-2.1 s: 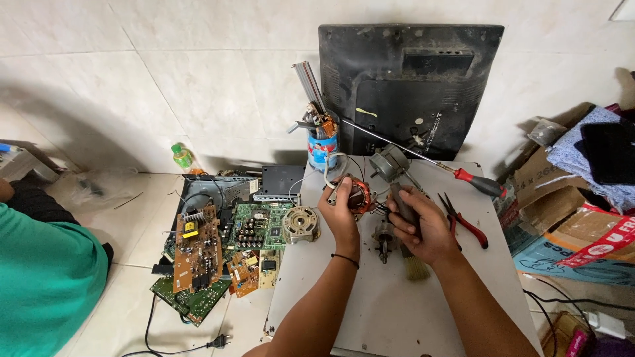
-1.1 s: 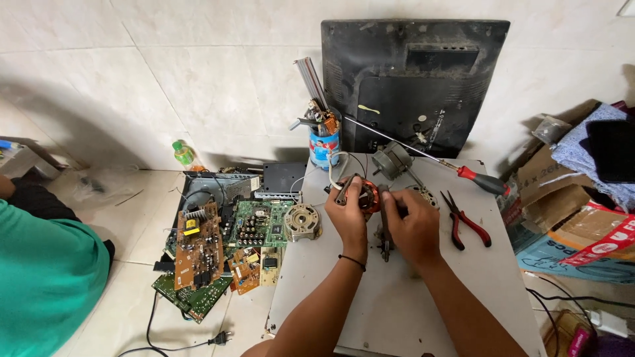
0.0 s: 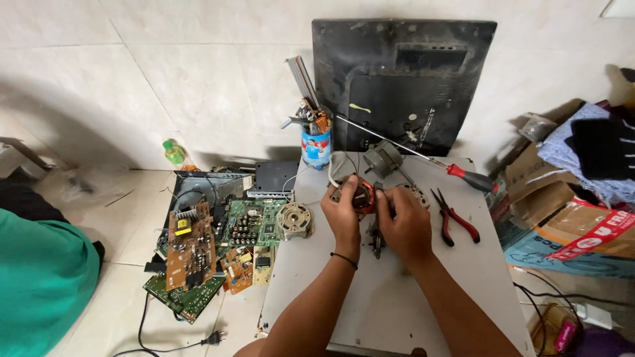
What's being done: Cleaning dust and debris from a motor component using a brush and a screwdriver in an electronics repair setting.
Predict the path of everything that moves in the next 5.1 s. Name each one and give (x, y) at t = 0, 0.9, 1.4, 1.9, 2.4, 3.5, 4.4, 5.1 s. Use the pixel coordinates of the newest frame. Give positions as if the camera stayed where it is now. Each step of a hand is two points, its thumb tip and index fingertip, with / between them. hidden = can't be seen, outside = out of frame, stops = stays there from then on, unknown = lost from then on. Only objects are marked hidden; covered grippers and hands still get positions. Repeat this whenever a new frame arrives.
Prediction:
dark-handled metal hand tool: (381, 201) (383, 202) (381, 204) (382, 202) (382, 201) (390, 199) (415, 191) (392, 196)
left hand: (352, 176)/(354, 177) (358, 178)/(359, 180) (355, 178)/(355, 179) (354, 176)/(357, 179) (356, 175)/(357, 177) (365, 180)/(366, 182) (364, 180)/(367, 181) (344, 174)/(353, 181)
right hand: (378, 190)/(384, 206) (382, 189)/(388, 207) (379, 195)/(384, 208) (379, 192)/(386, 210) (380, 191)/(386, 205) (385, 186)/(392, 198) (426, 172)/(420, 183) (381, 191)/(380, 194)

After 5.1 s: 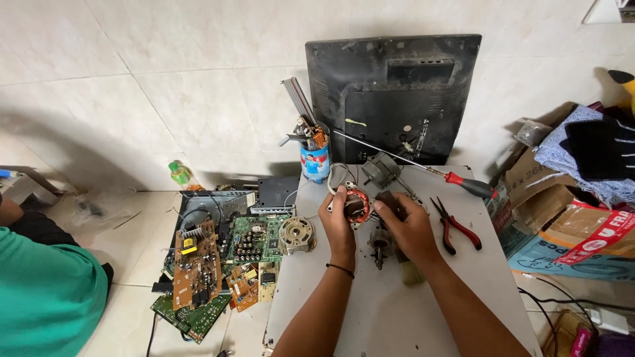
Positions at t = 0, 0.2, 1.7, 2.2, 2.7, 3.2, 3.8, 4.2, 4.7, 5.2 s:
copper-wound motor stator with white cable: (353, 205) (357, 205) (360, 205) (363, 207) (361, 205) (364, 210) (366, 210) (363, 210) (385, 216) (381, 218)
dark-handled metal hand tool: (390, 205) (393, 204) (386, 206) (387, 204) (384, 205) (386, 205) (388, 208) (382, 211) (404, 207) (403, 210)
left hand: (342, 186)/(351, 193) (348, 184)/(356, 192) (358, 185)/(357, 190) (360, 189)/(361, 192) (357, 185)/(359, 189) (366, 190)/(363, 193) (370, 190)/(367, 193) (365, 190)/(363, 192) (395, 205)/(391, 207) (394, 204)/(390, 205)
right hand: (379, 201)/(378, 204) (381, 201)/(379, 206) (384, 193)/(389, 201) (385, 189)/(391, 197) (381, 196)/(389, 204) (384, 193)/(392, 199) (382, 198)/(390, 203) (378, 205)/(387, 210) (407, 190)/(412, 199) (405, 191)/(410, 200)

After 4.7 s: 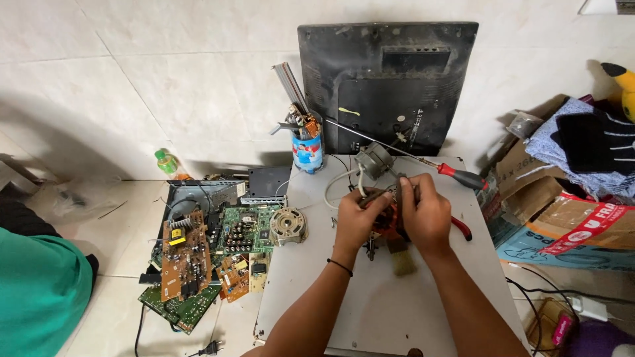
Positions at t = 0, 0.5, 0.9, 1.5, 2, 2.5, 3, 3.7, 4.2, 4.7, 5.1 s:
copper-wound motor stator with white cable: (380, 206) (377, 207) (358, 200) (356, 201) (379, 207) (374, 208) (360, 205) (375, 204) (373, 206) (373, 205) (364, 208)
dark-handled metal hand tool: (400, 197) (399, 199) (376, 205) (374, 207) (398, 197) (396, 200) (380, 203) (395, 196) (392, 197) (395, 197) (385, 203)
left hand: (391, 195)/(386, 196) (390, 194)/(385, 195) (358, 180)/(356, 184) (355, 180)/(354, 184) (386, 192)/(383, 195) (385, 193)/(380, 195) (365, 184)/(362, 188) (380, 187)/(377, 189) (383, 188)/(378, 190) (384, 189)/(379, 191) (372, 188)/(370, 189)
right hand: (403, 180)/(408, 188) (401, 180)/(406, 189) (376, 195)/(381, 202) (371, 197)/(377, 203) (401, 181)/(405, 191) (398, 183)/(404, 191) (379, 189)/(386, 197) (398, 180)/(402, 192) (397, 182)/(402, 193) (400, 180)/(404, 190) (390, 185)/(396, 194)

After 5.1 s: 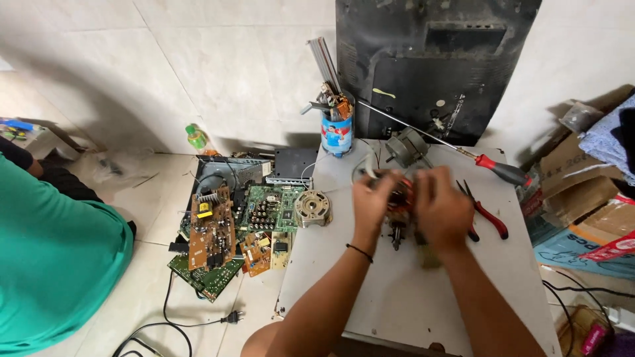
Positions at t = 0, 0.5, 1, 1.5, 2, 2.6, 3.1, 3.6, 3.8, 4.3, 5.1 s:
copper-wound motor stator with white cable: (393, 193) (387, 191) (386, 189) (379, 185) (375, 185) (387, 191) (382, 188) (379, 189) (408, 198) (413, 199) (381, 187)
dark-handled metal hand tool: (416, 190) (406, 193) (407, 192) (398, 197) (395, 197) (408, 193) (404, 192) (400, 198) (432, 191) (434, 191) (401, 203)
left hand: (404, 173)/(401, 174) (389, 170)/(388, 174) (390, 167)/(387, 172) (380, 162)/(379, 168) (374, 164)/(373, 169) (393, 169)/(391, 173) (386, 167)/(386, 168) (382, 168)/(382, 171) (419, 183)/(413, 183) (425, 185)/(417, 186) (384, 165)/(383, 166)
right hand: (423, 171)/(428, 182) (410, 180)/(416, 188) (407, 178)/(414, 184) (397, 180)/(406, 189) (392, 185)/(401, 197) (411, 176)/(416, 187) (402, 178)/(409, 184) (399, 182)/(406, 190) (435, 171)/(441, 178) (438, 169)/(442, 178) (400, 185)/(409, 193)

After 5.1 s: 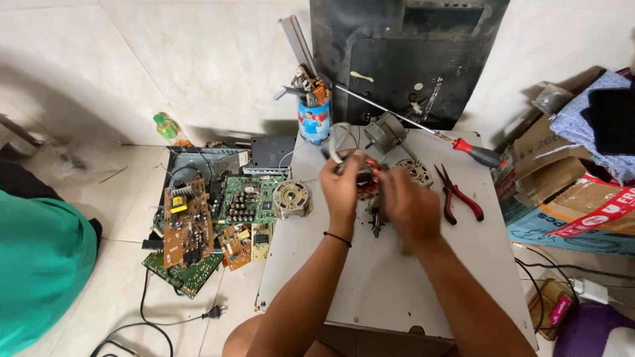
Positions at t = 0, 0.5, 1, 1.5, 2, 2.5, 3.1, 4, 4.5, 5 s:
copper-wound motor stator with white cable: (361, 176) (355, 173) (368, 184) (368, 182) (371, 182) (375, 184) (373, 181) (348, 168) (351, 169) (362, 171)
dark-handled metal hand tool: (382, 190) (375, 198) (393, 188) (392, 185) (394, 181) (397, 180) (418, 172) (394, 175) (383, 173) (387, 175)
left hand: (364, 152)/(363, 153) (353, 151)/(352, 153) (373, 161)/(371, 163) (372, 158)/(370, 161) (382, 163)/(380, 166) (383, 164)/(381, 169) (384, 163)/(382, 164) (339, 143)/(343, 147) (345, 144)/(347, 149) (361, 149)/(362, 156)
right hand: (381, 173)/(390, 180) (372, 178)/(382, 183) (391, 167)/(397, 173) (390, 164)/(398, 174) (391, 162)/(398, 170) (397, 161)/(403, 169) (434, 151)/(427, 159) (396, 162)/(389, 160) (380, 169)/(382, 162) (382, 163)/(389, 171)

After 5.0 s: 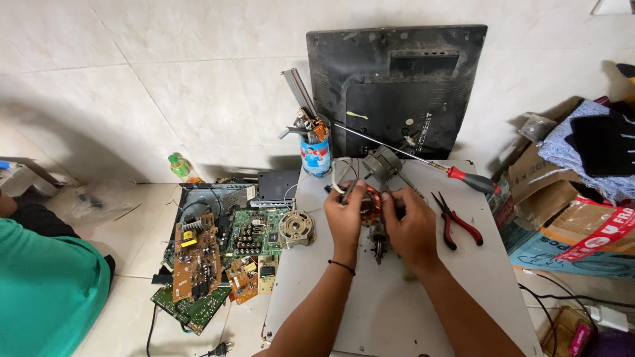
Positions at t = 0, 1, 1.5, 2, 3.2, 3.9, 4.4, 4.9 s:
left hand: (362, 181)/(363, 187) (360, 182)/(364, 189) (362, 182)/(365, 191) (363, 181)/(364, 190) (369, 186)/(372, 192) stops
right hand: (382, 193)/(388, 201) (386, 189)/(393, 200) (382, 193)/(388, 205) (384, 193)/(391, 203) (391, 187)/(396, 199) stops

